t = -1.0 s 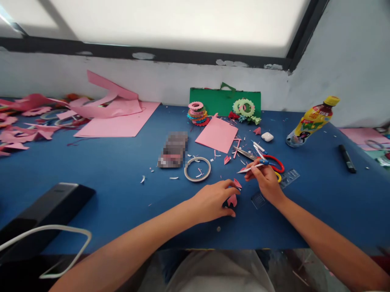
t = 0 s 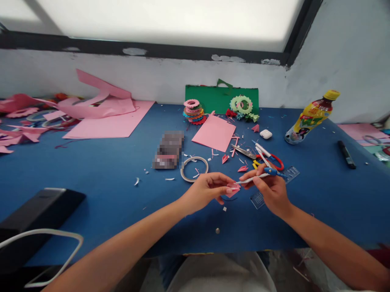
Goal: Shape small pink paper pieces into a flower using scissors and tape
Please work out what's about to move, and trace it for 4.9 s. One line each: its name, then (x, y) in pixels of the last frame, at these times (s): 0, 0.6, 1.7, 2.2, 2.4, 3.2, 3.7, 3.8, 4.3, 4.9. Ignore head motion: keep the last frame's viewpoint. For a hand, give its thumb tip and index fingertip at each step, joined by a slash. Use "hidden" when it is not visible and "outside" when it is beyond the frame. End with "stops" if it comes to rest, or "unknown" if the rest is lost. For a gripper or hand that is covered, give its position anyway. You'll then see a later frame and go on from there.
blue and silver drawing compass: (267, 168) (278, 190) (274, 199) (273, 204) (277, 200) (275, 196) (276, 198) (277, 197) (275, 199) (276, 201)
left hand: (234, 190)/(235, 185) (235, 193)/(233, 187) (235, 195)/(235, 189) stops
right hand: (255, 176)/(258, 176) (255, 195)/(262, 195) (250, 203)/(255, 205) (249, 207)/(255, 210) (252, 204)/(259, 206) (252, 201)/(257, 203) (253, 202)/(259, 203) (253, 201)/(259, 204) (252, 203)/(258, 205) (252, 203)/(259, 208)

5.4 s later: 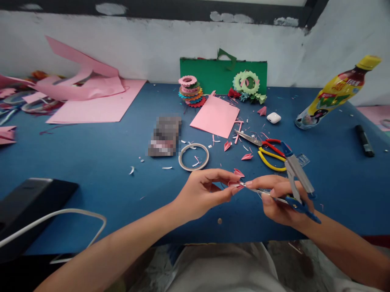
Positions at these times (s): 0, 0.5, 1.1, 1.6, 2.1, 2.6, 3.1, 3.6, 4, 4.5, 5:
blue and silver drawing compass: (294, 195) (294, 195) (293, 194) (293, 195) (289, 198) (285, 198) (294, 198) (295, 202) (297, 200) (297, 201) (293, 201)

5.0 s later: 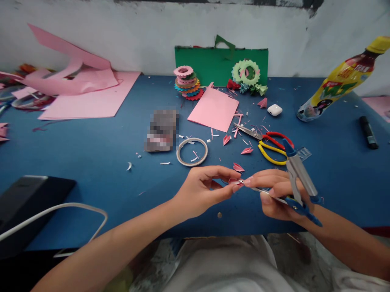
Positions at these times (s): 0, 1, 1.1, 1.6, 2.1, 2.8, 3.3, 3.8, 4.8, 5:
blue and silver drawing compass: (295, 195) (292, 197) (291, 197) (295, 195) (292, 197) (292, 194) (305, 186) (306, 186) (298, 187) (298, 188)
left hand: (240, 189)/(241, 178) (241, 190)/(241, 180) (241, 190)/(241, 179) (240, 189)/(241, 178) (241, 191)/(242, 180) (236, 196)/(245, 187) (227, 190)/(244, 183) (231, 190)/(244, 184) (233, 194)/(243, 189) (235, 195)/(244, 189)
right hand: (260, 196)/(270, 202) (258, 195)/(267, 205) (259, 196)/(268, 206) (260, 194)/(270, 203) (259, 195)/(271, 207) (261, 198)/(273, 206) (272, 195)/(284, 198) (270, 195)/(283, 198) (265, 198)/(275, 200) unknown

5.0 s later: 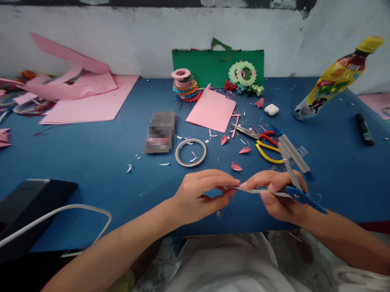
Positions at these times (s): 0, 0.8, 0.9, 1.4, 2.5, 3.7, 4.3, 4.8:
blue and silver drawing compass: (290, 183) (292, 184) (291, 184) (291, 183) (284, 181) (283, 171) (283, 179) (277, 167)
left hand: (232, 193)/(240, 187) (231, 192)/(240, 185) (232, 192)/(240, 185) (232, 195)/(241, 188) (237, 203)/(245, 190) (238, 194)/(241, 179) (235, 195)/(242, 179) (231, 192)/(243, 181)

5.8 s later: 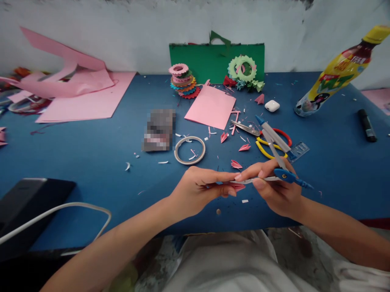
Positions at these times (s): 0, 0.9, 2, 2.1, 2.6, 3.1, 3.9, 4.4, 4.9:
blue and silver drawing compass: (280, 168) (276, 167) (254, 164) (252, 165) (243, 173) (242, 178) (243, 177) (241, 178) (244, 175)
left hand: (232, 191)/(242, 177) (234, 197)/(244, 181) (233, 178)/(230, 172) (232, 178)/(230, 172) (230, 179)/(234, 174) (230, 179)/(235, 181) (230, 181)/(236, 180) (228, 179)/(233, 181) (235, 180)/(234, 181)
right hand: (252, 185)/(261, 179) (251, 186)/(257, 182) (239, 184)/(247, 176) (239, 184)/(246, 177) (237, 183)/(240, 180) (238, 186)/(238, 187) (236, 186)/(238, 187) (236, 185)/(237, 187) (237, 184)/(241, 183)

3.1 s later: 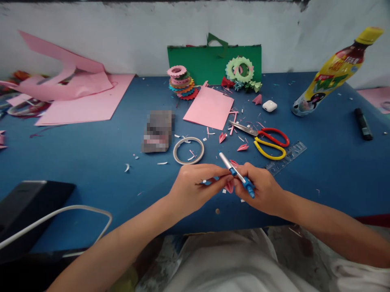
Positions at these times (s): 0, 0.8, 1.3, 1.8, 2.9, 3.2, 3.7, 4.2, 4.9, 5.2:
blue and silver drawing compass: (240, 177) (240, 176) (239, 177) (242, 174) (284, 178) (283, 178) (288, 181) (288, 180) (281, 161) (274, 152)
left hand: (228, 179)/(233, 180) (228, 180)/(234, 180) (226, 179)/(231, 180) (233, 179)/(232, 181) (234, 175)/(230, 179) (232, 174)/(230, 178) (232, 176)/(232, 180) (232, 176)/(234, 180) (232, 185)/(237, 178) (233, 186)/(237, 178)
right hand: (236, 185)/(236, 186) (234, 185)/(236, 186) (234, 185)/(235, 186) (235, 183)/(239, 182) (256, 182)/(248, 190) (256, 183)/(247, 188) (262, 191)/(246, 191) (263, 194)/(246, 191) (268, 169)/(251, 180) (266, 153)/(251, 172)

